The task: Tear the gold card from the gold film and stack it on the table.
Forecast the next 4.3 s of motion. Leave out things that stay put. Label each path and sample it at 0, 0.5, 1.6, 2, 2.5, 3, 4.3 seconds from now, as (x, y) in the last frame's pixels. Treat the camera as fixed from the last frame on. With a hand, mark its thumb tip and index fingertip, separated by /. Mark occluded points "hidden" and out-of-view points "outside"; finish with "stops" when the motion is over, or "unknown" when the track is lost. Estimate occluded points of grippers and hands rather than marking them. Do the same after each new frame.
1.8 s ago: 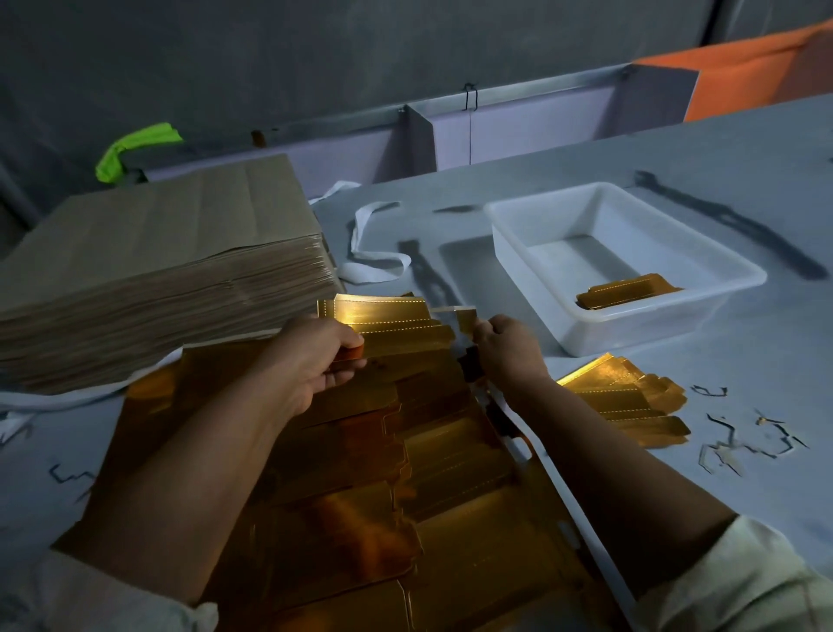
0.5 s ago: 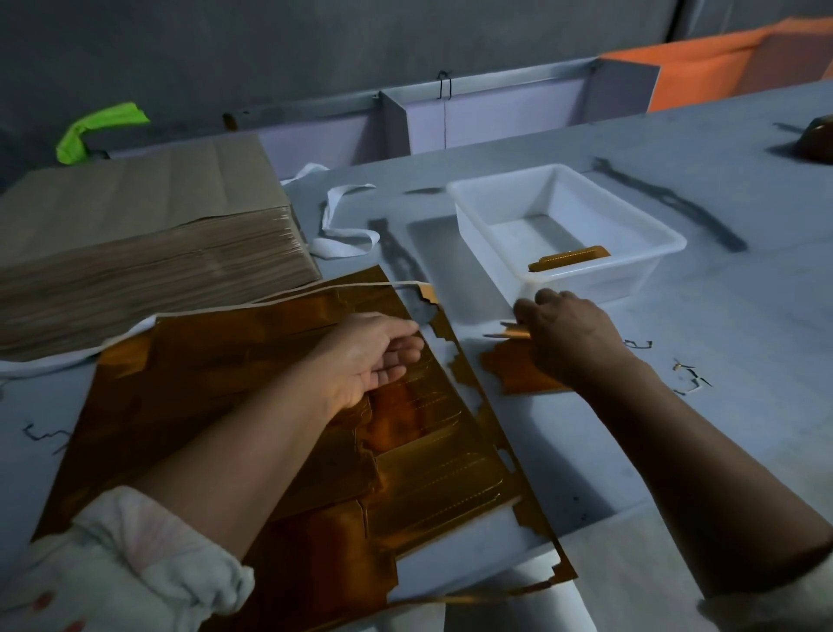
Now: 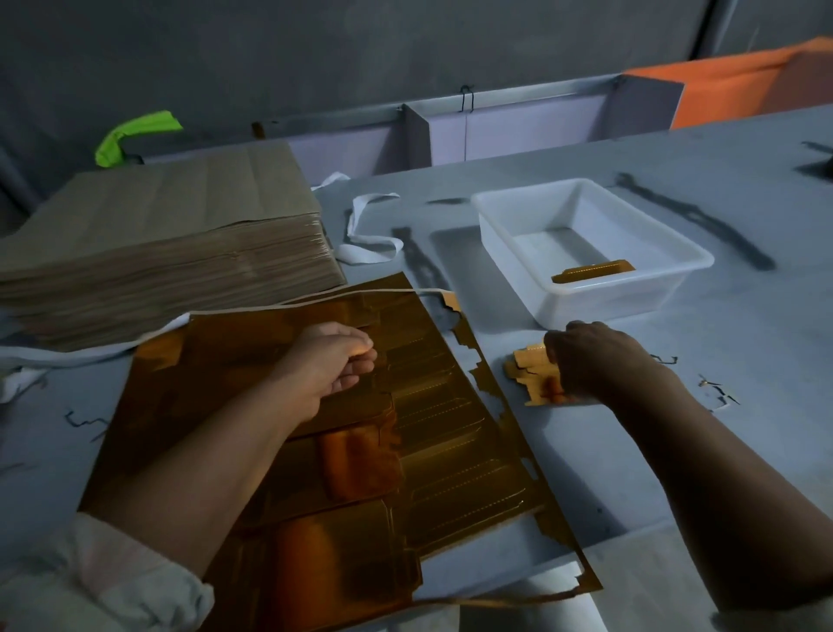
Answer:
gold die-cut film sheet: (325, 450) (325, 457) (327, 447) (330, 444) (335, 445) (331, 445) (319, 434)
gold card: (544, 366) (574, 361) stops
jagged gold edge strip: (510, 427) (510, 427) (510, 427) (510, 427) (513, 429) (511, 430) (529, 333)
left hand: (366, 342)/(373, 337) (351, 367)/(352, 355) (368, 394)/(359, 375) (399, 410)/(385, 380) (388, 386)/(394, 371) (381, 371)/(390, 354) (385, 299)/(384, 289)
right hand: (560, 367)/(551, 353) (395, 417)/(410, 436) (415, 416)/(418, 421) (427, 407)/(429, 409) (470, 347)/(487, 356) (478, 367)/(487, 367) (491, 170)/(486, 157)

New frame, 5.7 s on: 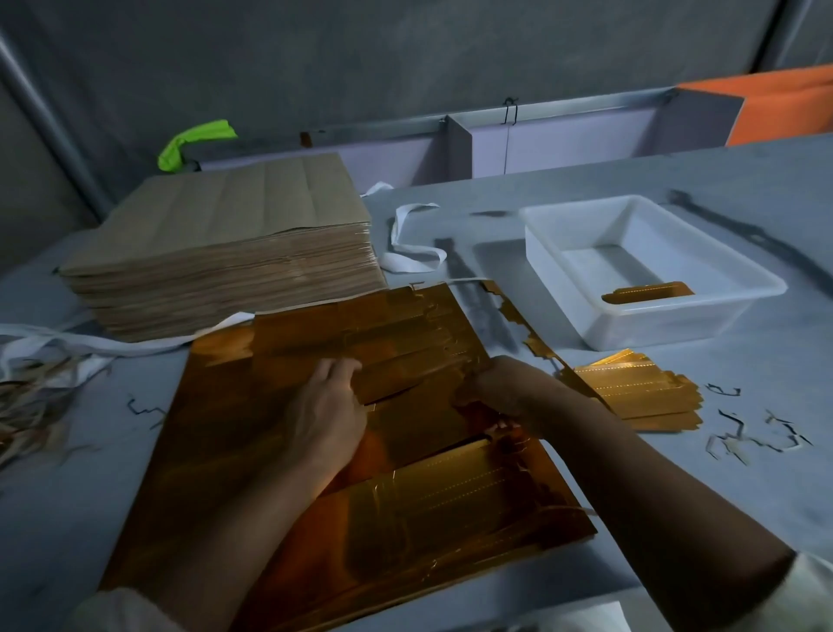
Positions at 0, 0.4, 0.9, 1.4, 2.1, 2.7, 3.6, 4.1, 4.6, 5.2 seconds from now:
gold card: (429, 417) (435, 411) (445, 407) (457, 408) (458, 396) (430, 385) (431, 403) (444, 400) (457, 365) (448, 333)
left hand: (350, 386)/(358, 352) (355, 413)/(357, 372) (357, 411)/(360, 373) (360, 414)/(361, 373) (349, 360)/(358, 354) (388, 373)/(392, 373) (386, 388)/(389, 387) (377, 387)/(385, 390) (399, 351)/(406, 375) (417, 403)/(390, 345)
right hand: (454, 397)/(461, 400) (461, 386)/(464, 393) (473, 384)/(469, 381) (492, 380)/(484, 384) (489, 384)/(481, 388) (480, 345)/(473, 369) (470, 365)/(470, 381) (486, 368)/(485, 382) (501, 354)/(500, 367) (494, 326)/(491, 344)

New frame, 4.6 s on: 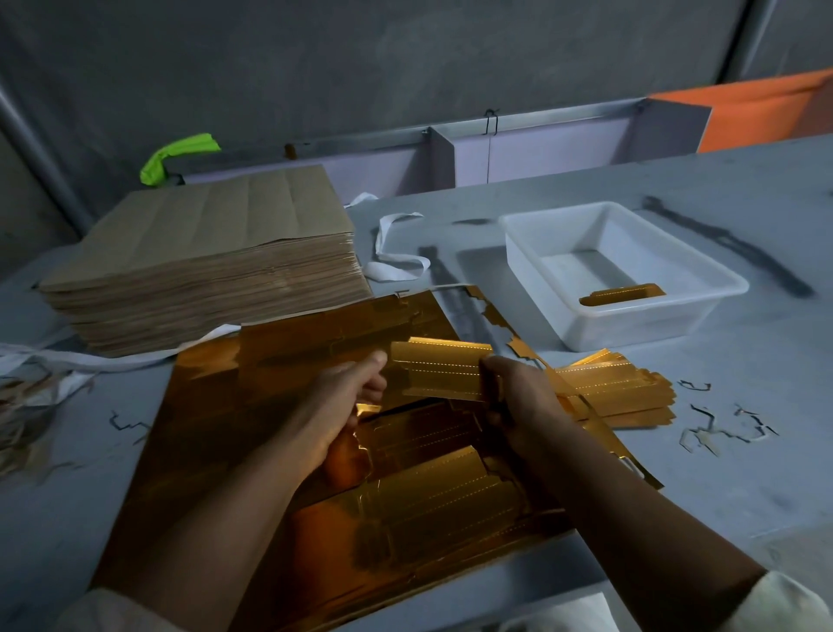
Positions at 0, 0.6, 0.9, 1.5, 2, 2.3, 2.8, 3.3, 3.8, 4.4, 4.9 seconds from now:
gold card: (440, 370) (430, 338) (407, 363) (402, 363) (399, 374) (399, 374) (402, 377) (409, 375) (411, 363) (398, 365) (386, 362)
left hand: (382, 358)/(389, 381) (402, 408)/(374, 353) (397, 400)/(361, 358) (385, 388)/(372, 376) (351, 397)/(339, 355) (350, 395)/(345, 360) (352, 394)/(345, 359) (355, 395)/(346, 359) (350, 398)/(341, 365) (336, 393)/(338, 364) (330, 359)/(341, 371)
right hand: (482, 357)/(482, 371) (474, 330)/(472, 348) (449, 337)/(446, 364) (437, 350)/(439, 359) (436, 360)/(439, 359) (435, 361)/(442, 356) (440, 361)/(447, 354) (443, 358)/(449, 353) (450, 354)/(453, 354) (438, 360)/(442, 359) (428, 348)/(434, 364)

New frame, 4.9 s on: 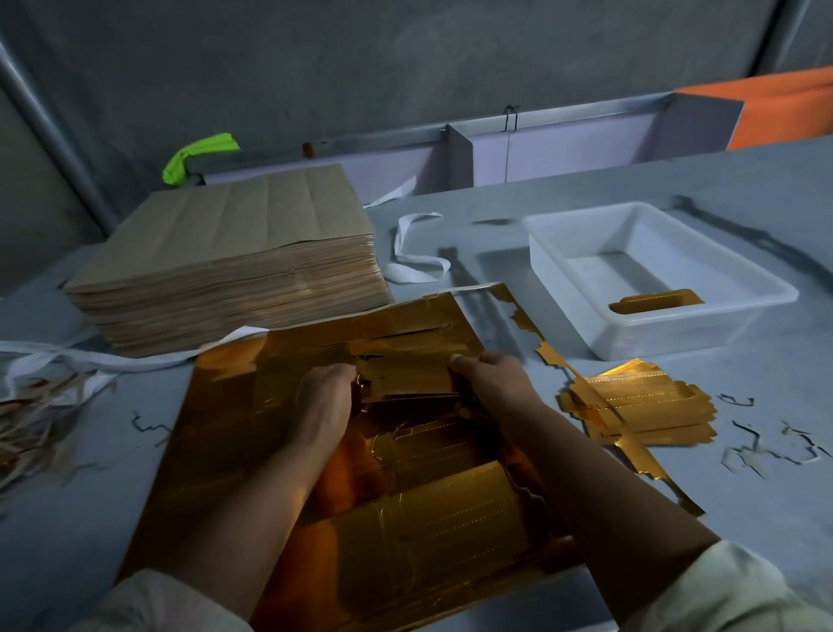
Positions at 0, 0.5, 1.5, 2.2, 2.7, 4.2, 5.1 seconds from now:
gold card: (407, 369) (413, 370) (404, 366) (403, 357) (401, 349) (427, 372) (437, 366)
left hand: (351, 365)/(362, 377) (374, 362)/(363, 371) (367, 362)/(354, 378) (360, 365)/(355, 381) (353, 363)/(350, 375) (356, 369)/(358, 379) (382, 339)/(374, 328)
right hand: (451, 355)/(456, 371) (460, 337)/(458, 362) (447, 364)/(467, 390) (482, 349)/(491, 373) (487, 345)/(485, 363) (471, 357)/(478, 368) (479, 367)/(488, 370)

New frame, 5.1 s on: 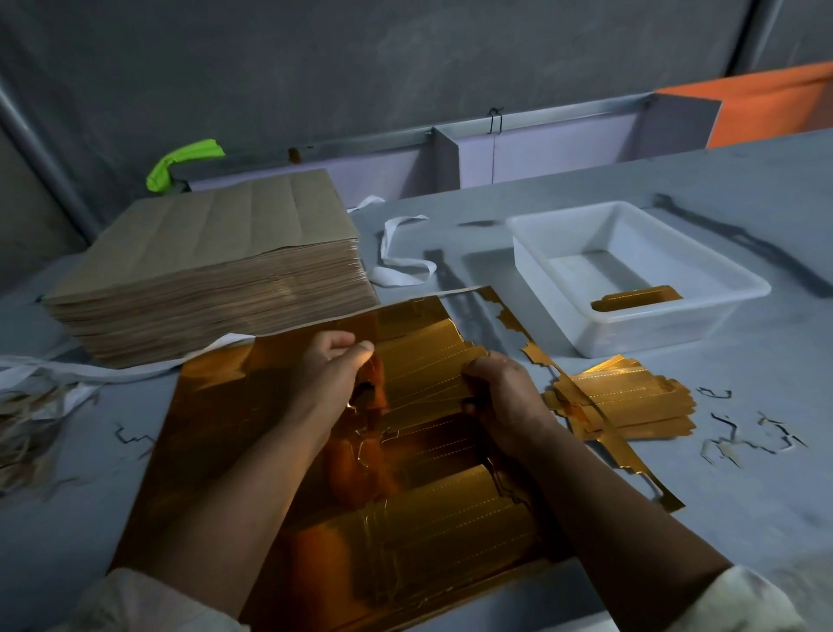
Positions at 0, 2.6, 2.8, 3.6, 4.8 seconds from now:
gold die-cut film sheet: (351, 456) (364, 454) (364, 454) (340, 475) (343, 471)
gold card: (423, 369) (629, 395) stops
gold card: hidden hidden (456, 452) (413, 462) (438, 414)
right hand: (463, 368)/(471, 371) (471, 331)/(458, 351) (437, 416)/(432, 430) (413, 481)/(408, 472) (453, 367)/(453, 367)

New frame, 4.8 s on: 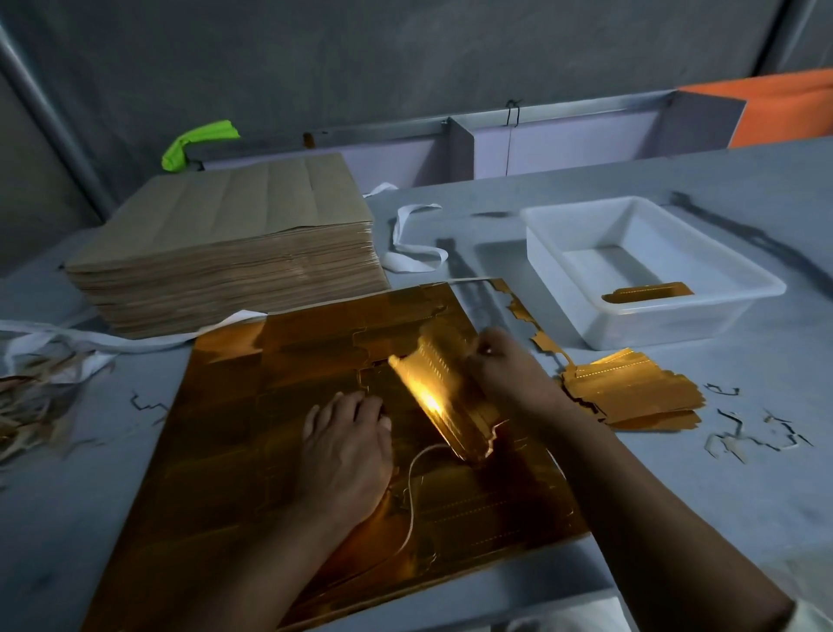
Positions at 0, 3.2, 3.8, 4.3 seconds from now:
gold die-cut film sheet: (351, 443) (374, 409) (369, 409) (364, 404)
gold card: (445, 395) (637, 390) stops
left hand: (383, 415)/(382, 393) (499, 354)/(512, 352) (402, 352)/(385, 320) (391, 324)/(390, 322)
right hand: (463, 350)/(462, 350) (508, 292)/(502, 278) (437, 353)/(425, 351) (415, 366)/(408, 362)

